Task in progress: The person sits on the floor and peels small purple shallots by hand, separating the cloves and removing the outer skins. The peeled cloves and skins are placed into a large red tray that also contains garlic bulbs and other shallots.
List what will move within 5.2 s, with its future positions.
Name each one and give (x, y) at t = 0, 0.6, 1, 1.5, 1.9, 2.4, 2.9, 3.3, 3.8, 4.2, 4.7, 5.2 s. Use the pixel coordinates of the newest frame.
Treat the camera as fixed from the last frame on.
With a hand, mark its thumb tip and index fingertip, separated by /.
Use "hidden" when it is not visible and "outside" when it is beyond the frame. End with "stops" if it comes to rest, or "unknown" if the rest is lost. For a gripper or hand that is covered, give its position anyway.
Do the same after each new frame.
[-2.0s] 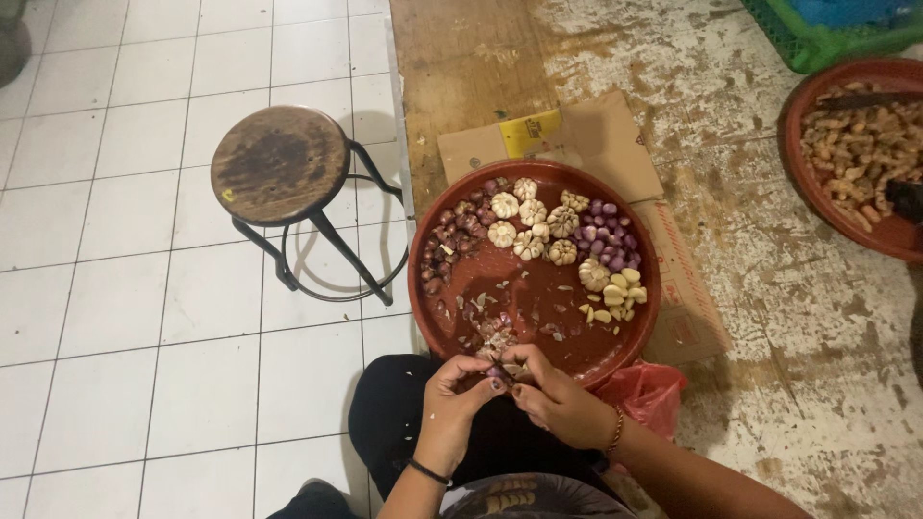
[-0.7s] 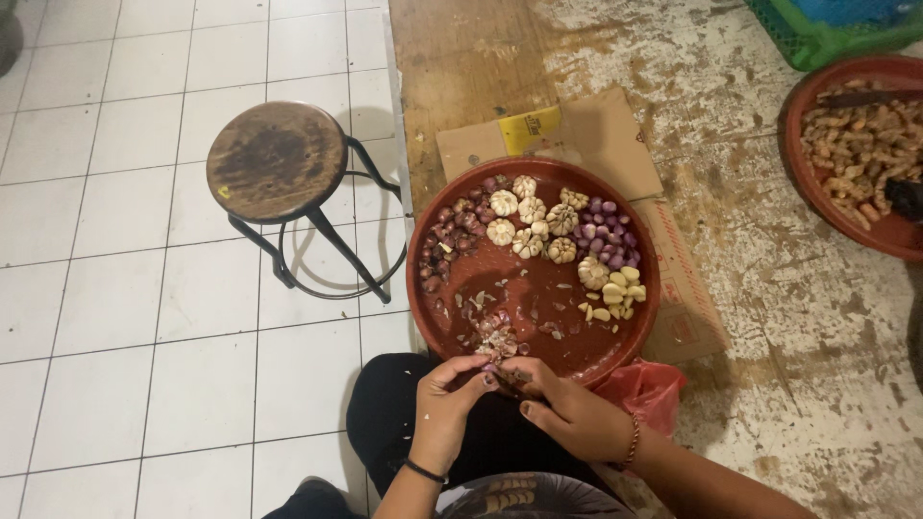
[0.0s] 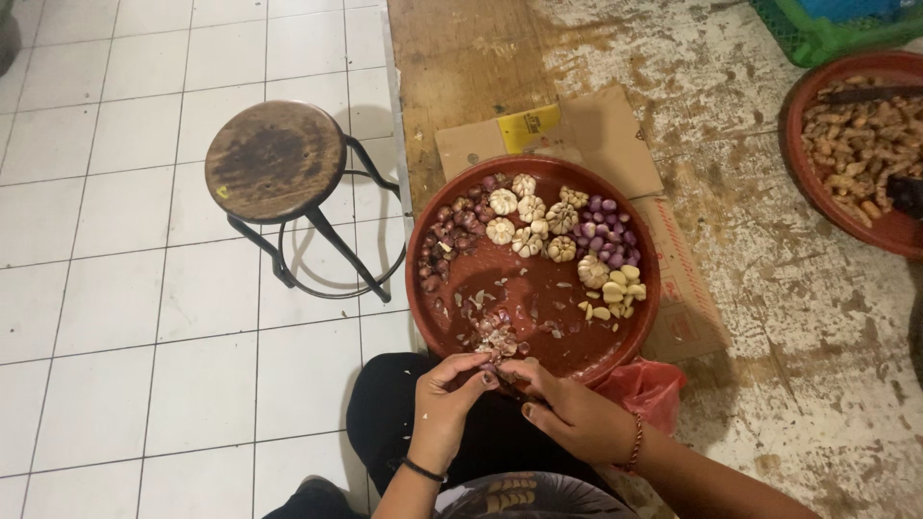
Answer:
right hand: (530, 410)/(504, 366) (536, 383)/(507, 356) (532, 386)/(508, 351) (526, 384)/(501, 363) (527, 389)/(505, 355) (521, 395)/(503, 360) (525, 379)/(505, 360) (532, 372)/(515, 349) (524, 395)/(507, 360) (527, 389)/(507, 363) (525, 386)/(504, 362) (523, 380)/(504, 364)

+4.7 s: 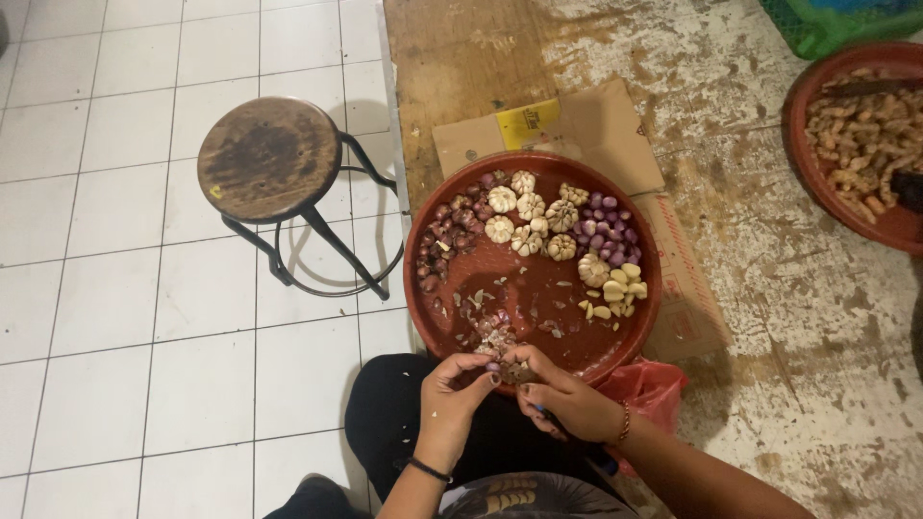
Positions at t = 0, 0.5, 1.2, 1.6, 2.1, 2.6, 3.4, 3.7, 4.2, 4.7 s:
small purple shallot: (492, 368) (494, 369) (493, 365) (495, 366) (496, 363) (485, 360) (485, 358) (481, 364) (467, 376) (468, 374)
blue and black utility knife: (552, 420) (548, 416) (547, 412) (542, 414) (545, 407) (549, 402) (542, 406) (564, 391) (547, 359) (555, 337)
left hand: (494, 376)/(492, 363) (494, 375)/(491, 363) (493, 374)/(492, 360) (495, 375)/(492, 361) (490, 371)/(488, 352) (482, 365)/(482, 346) (481, 363)/(482, 349) (475, 371)/(482, 346) (464, 379)/(474, 360) (459, 374)/(469, 356)
right hand: (524, 385)/(503, 361) (523, 379)/(503, 364) (524, 378)/(503, 364) (522, 379)/(506, 367) (525, 370)/(504, 363) (530, 364)/(516, 349) (524, 371)/(505, 352) (533, 347)/(523, 328) (526, 357)/(528, 321) (476, 371)/(482, 361)

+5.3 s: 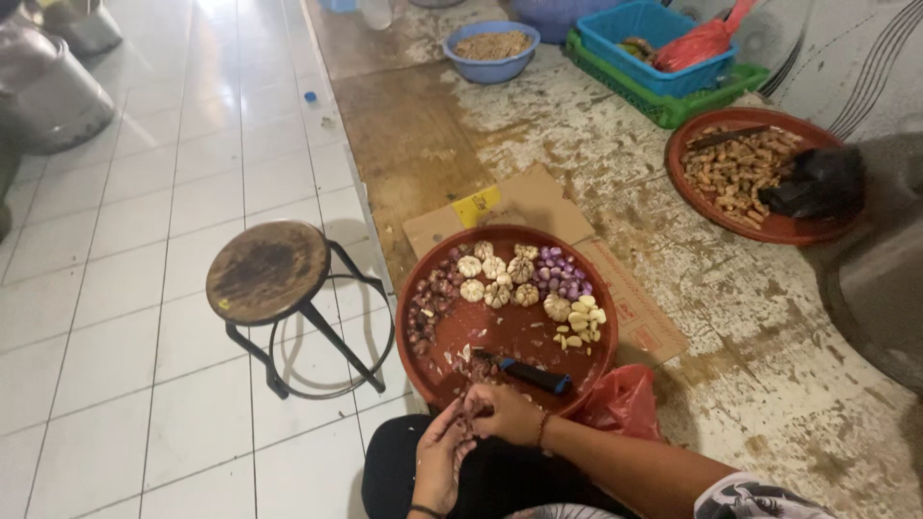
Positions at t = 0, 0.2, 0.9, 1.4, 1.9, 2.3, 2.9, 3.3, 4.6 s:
small purple shallot: (470, 414) (472, 410) (527, 318) (559, 264) hidden hidden hidden hidden hidden
blue and black utility knife: (525, 372) (525, 372) (525, 372) (525, 372) (505, 367) (506, 371) (510, 376) (505, 365) (508, 361)
left hand: (459, 425)/(460, 405) (463, 425)/(464, 403) (468, 421)/(440, 395) (456, 407)/(444, 391) (445, 406)/(435, 392) (444, 414)/(435, 397) (461, 397)/(455, 384) (441, 367)/(441, 365) (452, 361)/(451, 349)
right hand: (472, 427)/(470, 414) (477, 412)/(478, 405) (481, 414)/(463, 402) (553, 265)/(558, 251) (510, 387)/(503, 365) (510, 372)/(497, 352) (504, 377)/(498, 372) (495, 367)/(490, 356) (510, 347)/(492, 325)

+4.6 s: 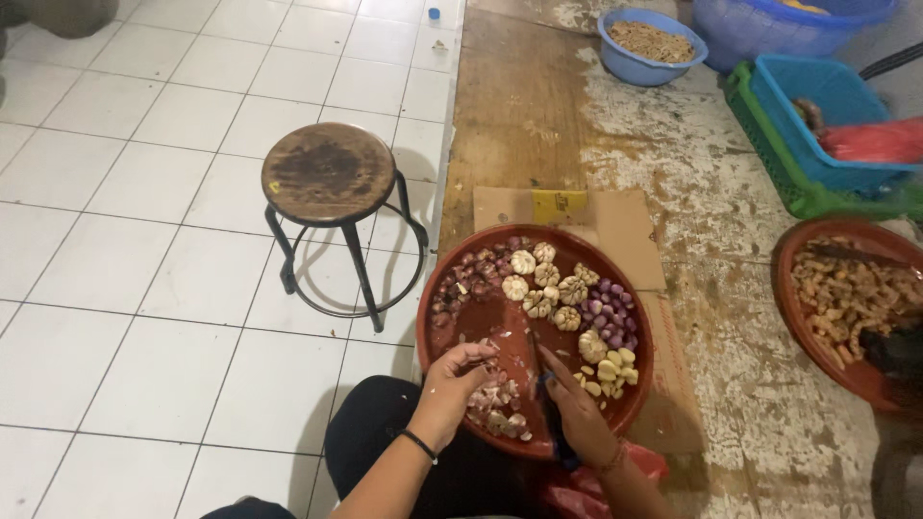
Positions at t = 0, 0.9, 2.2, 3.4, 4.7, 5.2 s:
blue and black utility knife: (549, 401) (503, 490) (494, 428) (496, 437) (507, 410) (506, 407)
small purple shallot: (487, 355) (459, 430) (469, 399) (466, 402) (452, 398) (445, 399)
left hand: (488, 370)/(492, 356) (453, 440)/(457, 423) (468, 408)/(471, 395) (462, 407)/(470, 382) (449, 405)/(447, 389) (440, 404)/(440, 390)
right hand: (553, 383)/(542, 351) (474, 471)/(474, 429) (490, 418)/(479, 390) (485, 423)/(474, 390) (499, 400)/(493, 377) (499, 403)/(492, 366)

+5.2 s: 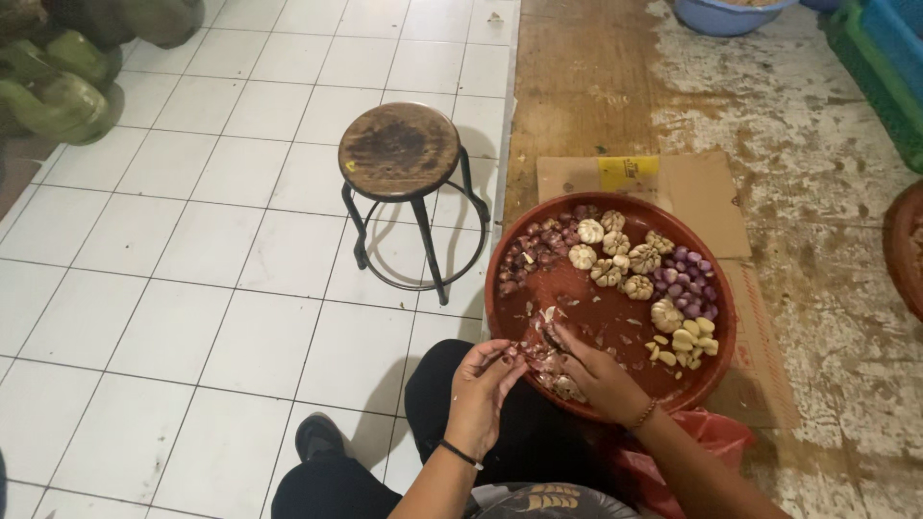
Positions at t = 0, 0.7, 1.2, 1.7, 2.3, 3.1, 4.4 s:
blue and black utility knife: (573, 363) (555, 393) (556, 397) (557, 395) (590, 377) (571, 409) (606, 407)
small purple shallot: (512, 353) (520, 365) (525, 368) (528, 367) (524, 363) (528, 369) (524, 360)
left hand: (507, 357)/(508, 345) (517, 367)/(521, 358) (528, 372)/(533, 364) (529, 371)/(537, 360) (518, 367)/(522, 355) (525, 376)/(527, 365) (518, 364)/(524, 354)
right hand: (566, 360)/(557, 325) (539, 386)/(528, 358) (542, 380)/(534, 365) (543, 383)/(534, 372) (571, 355)/(561, 333) (552, 382)/(539, 362) (575, 364)/(562, 333)

